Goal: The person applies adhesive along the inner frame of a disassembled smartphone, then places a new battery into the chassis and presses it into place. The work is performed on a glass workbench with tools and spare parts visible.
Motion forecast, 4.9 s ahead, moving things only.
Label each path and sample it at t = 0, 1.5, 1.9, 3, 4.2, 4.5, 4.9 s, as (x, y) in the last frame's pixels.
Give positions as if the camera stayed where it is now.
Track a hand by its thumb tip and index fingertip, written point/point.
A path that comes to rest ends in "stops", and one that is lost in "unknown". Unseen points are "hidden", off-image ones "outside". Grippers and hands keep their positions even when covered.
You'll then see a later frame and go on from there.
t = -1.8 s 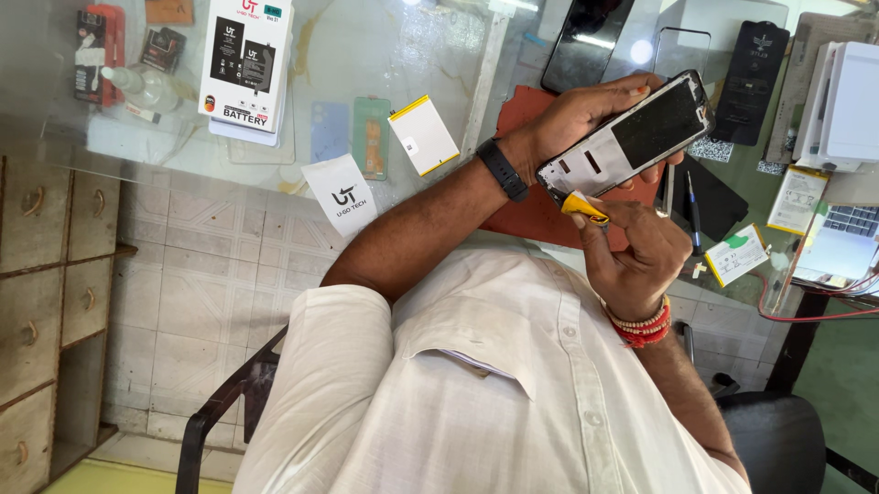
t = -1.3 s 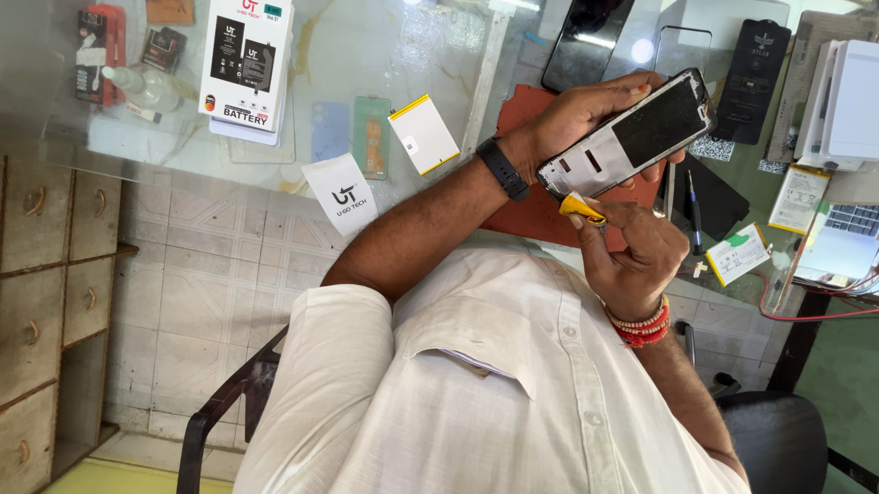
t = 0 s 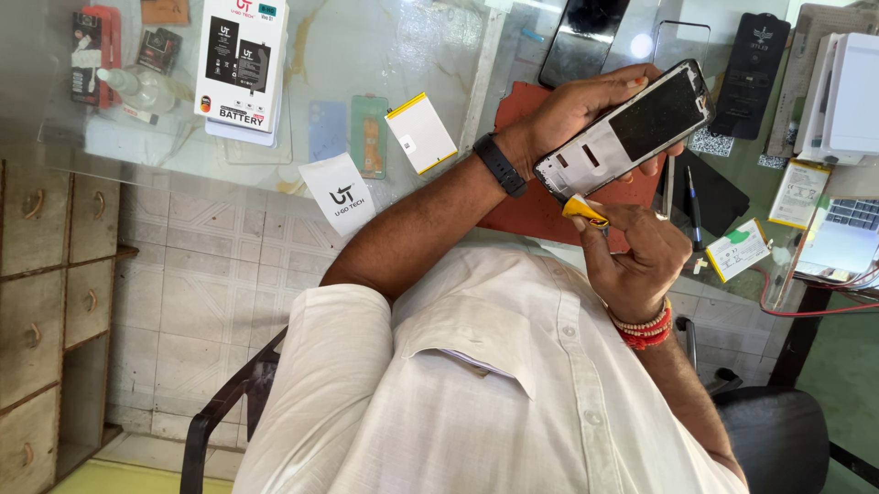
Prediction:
yellow adhesive tube: (584, 210) (587, 217) (589, 218) (593, 221) stops
left hand: (634, 80)/(679, 97) (629, 80)/(676, 87) (634, 76)/(680, 91) (631, 78)/(681, 79) stops
right hand: (580, 216)/(595, 209) (584, 222)/(597, 213) (586, 223)/(601, 217) (590, 225)/(603, 219) (594, 228)/(609, 223) stops

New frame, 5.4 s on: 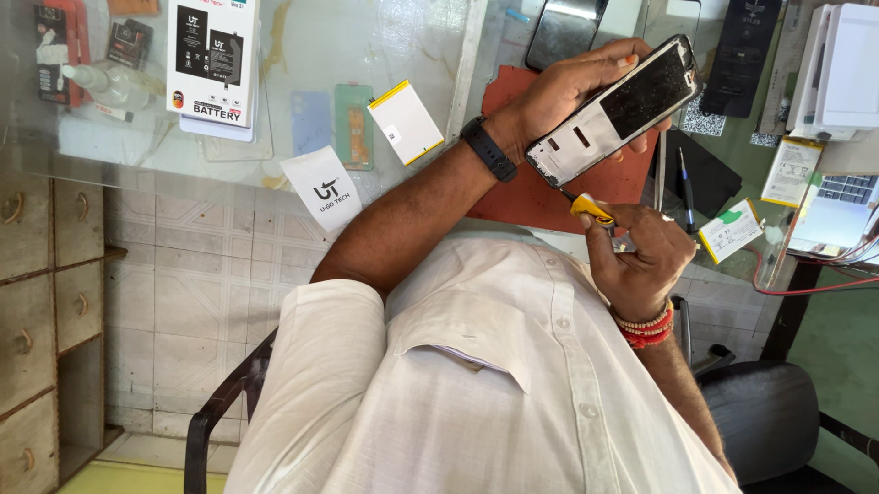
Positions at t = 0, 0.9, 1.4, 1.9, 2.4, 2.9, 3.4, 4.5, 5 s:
disassembled smartphone chassis: (613, 113) (581, 92) (584, 105) (584, 108) (585, 111) (587, 112) stops
yellow adhesive tube: (591, 209) (686, 139) (652, 57) (640, 55) (641, 58) (643, 59) (645, 61) (650, 63) (651, 67)
left hand: (622, 59)/(669, 58) (548, 38)/(604, 12) (544, 54)/(588, 22) (543, 67)/(576, 45) (548, 69)/(582, 51) (549, 70)/(582, 57) (550, 72)/(582, 56) stops
right hand: (588, 213)/(601, 208) (676, 141)/(700, 142) (652, 57)/(675, 52) (639, 61)/(659, 55) (641, 64)/(660, 54) (643, 66)/(661, 59) (645, 63)/(665, 62) (652, 66)/(670, 64) (653, 70)/(671, 68)

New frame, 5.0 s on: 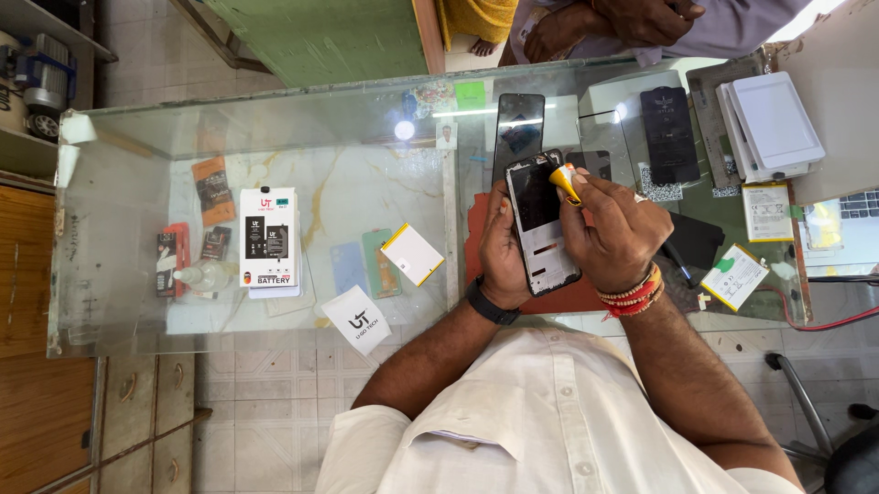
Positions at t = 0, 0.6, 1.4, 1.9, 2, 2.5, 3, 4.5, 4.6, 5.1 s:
yellow adhesive tube: (564, 184) (567, 185) (569, 183) (565, 184) (564, 185) (561, 183) (556, 187) (553, 197) stops
right hand: (568, 184)/(577, 182) (571, 186)/(578, 183) (571, 185)/(579, 183) (570, 187)/(577, 185) (570, 186)/(576, 186) (568, 185)/(572, 181) (560, 185)/(566, 186) (555, 202)/(565, 202) stops

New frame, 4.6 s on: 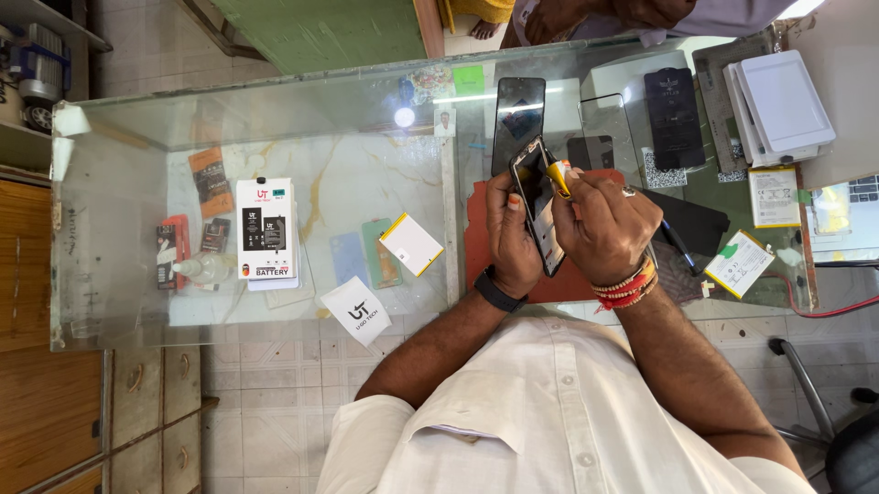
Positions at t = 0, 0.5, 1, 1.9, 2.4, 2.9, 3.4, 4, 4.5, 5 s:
disassembled smartphone chassis: (538, 207) (536, 206) (535, 206) (531, 201) (524, 201) (522, 201) (524, 200) (523, 199) (522, 195) (519, 193)
yellow adhesive tube: (559, 177) (560, 181) (560, 186) (559, 195) (554, 199) (552, 204) (556, 210) (559, 218) (560, 221) (560, 225)
left hand: (511, 198)/(528, 174) (511, 197)/(525, 175) (510, 197)/(524, 168) (504, 194)/(518, 168) (496, 194)/(513, 167) (494, 194)/(511, 168) (494, 193)/(511, 167) (495, 192)/(513, 167) (491, 190)/(508, 162) (490, 189)/(505, 161)
right hand: (560, 181)/(573, 181) (562, 187)/(572, 184) (564, 191)/(573, 190) (562, 199)/(571, 199) (557, 204)/(566, 202) (554, 211)/(564, 205) (558, 214)/(568, 210) (561, 220)/(571, 220) (562, 226)/(571, 223) (561, 230)/(572, 229)

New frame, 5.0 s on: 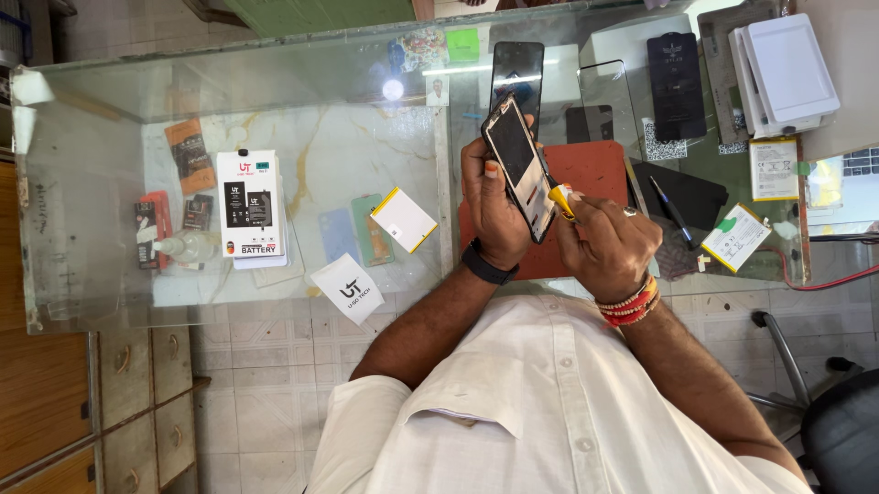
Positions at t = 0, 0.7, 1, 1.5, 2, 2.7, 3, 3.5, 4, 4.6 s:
disassembled smartphone chassis: (519, 167) (511, 164) (512, 165) (512, 165) (511, 164) (509, 167) (509, 165) (506, 164) stops
left hand: (489, 164)/(505, 134) (470, 161)/(488, 125) stops

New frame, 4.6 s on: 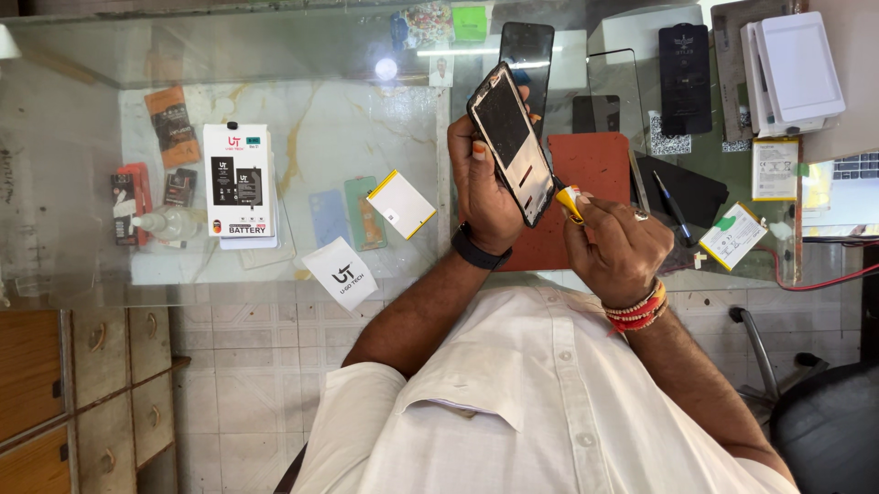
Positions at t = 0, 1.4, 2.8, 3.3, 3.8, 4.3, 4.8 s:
disassembled smartphone chassis: (512, 144) (513, 146) (517, 148) (516, 147) (516, 149) (517, 151) (468, 140)
yellow adhesive tube: (569, 203) (572, 209) (572, 218) (571, 218) (569, 228) (570, 229) (646, 217)
left hand: (475, 149)/(495, 112) (480, 157)/(494, 109) (488, 162)/(504, 121) (488, 163)/(500, 116) (487, 166)/(500, 118) (488, 168)/(500, 121) (421, 142)/(439, 102)
right hand: (572, 205)/(582, 206) (575, 210)/(584, 212) (575, 220)/(585, 222) (574, 219)/(582, 222) (575, 227)/(579, 231) (574, 228)/(579, 228) (639, 218)/(655, 218)

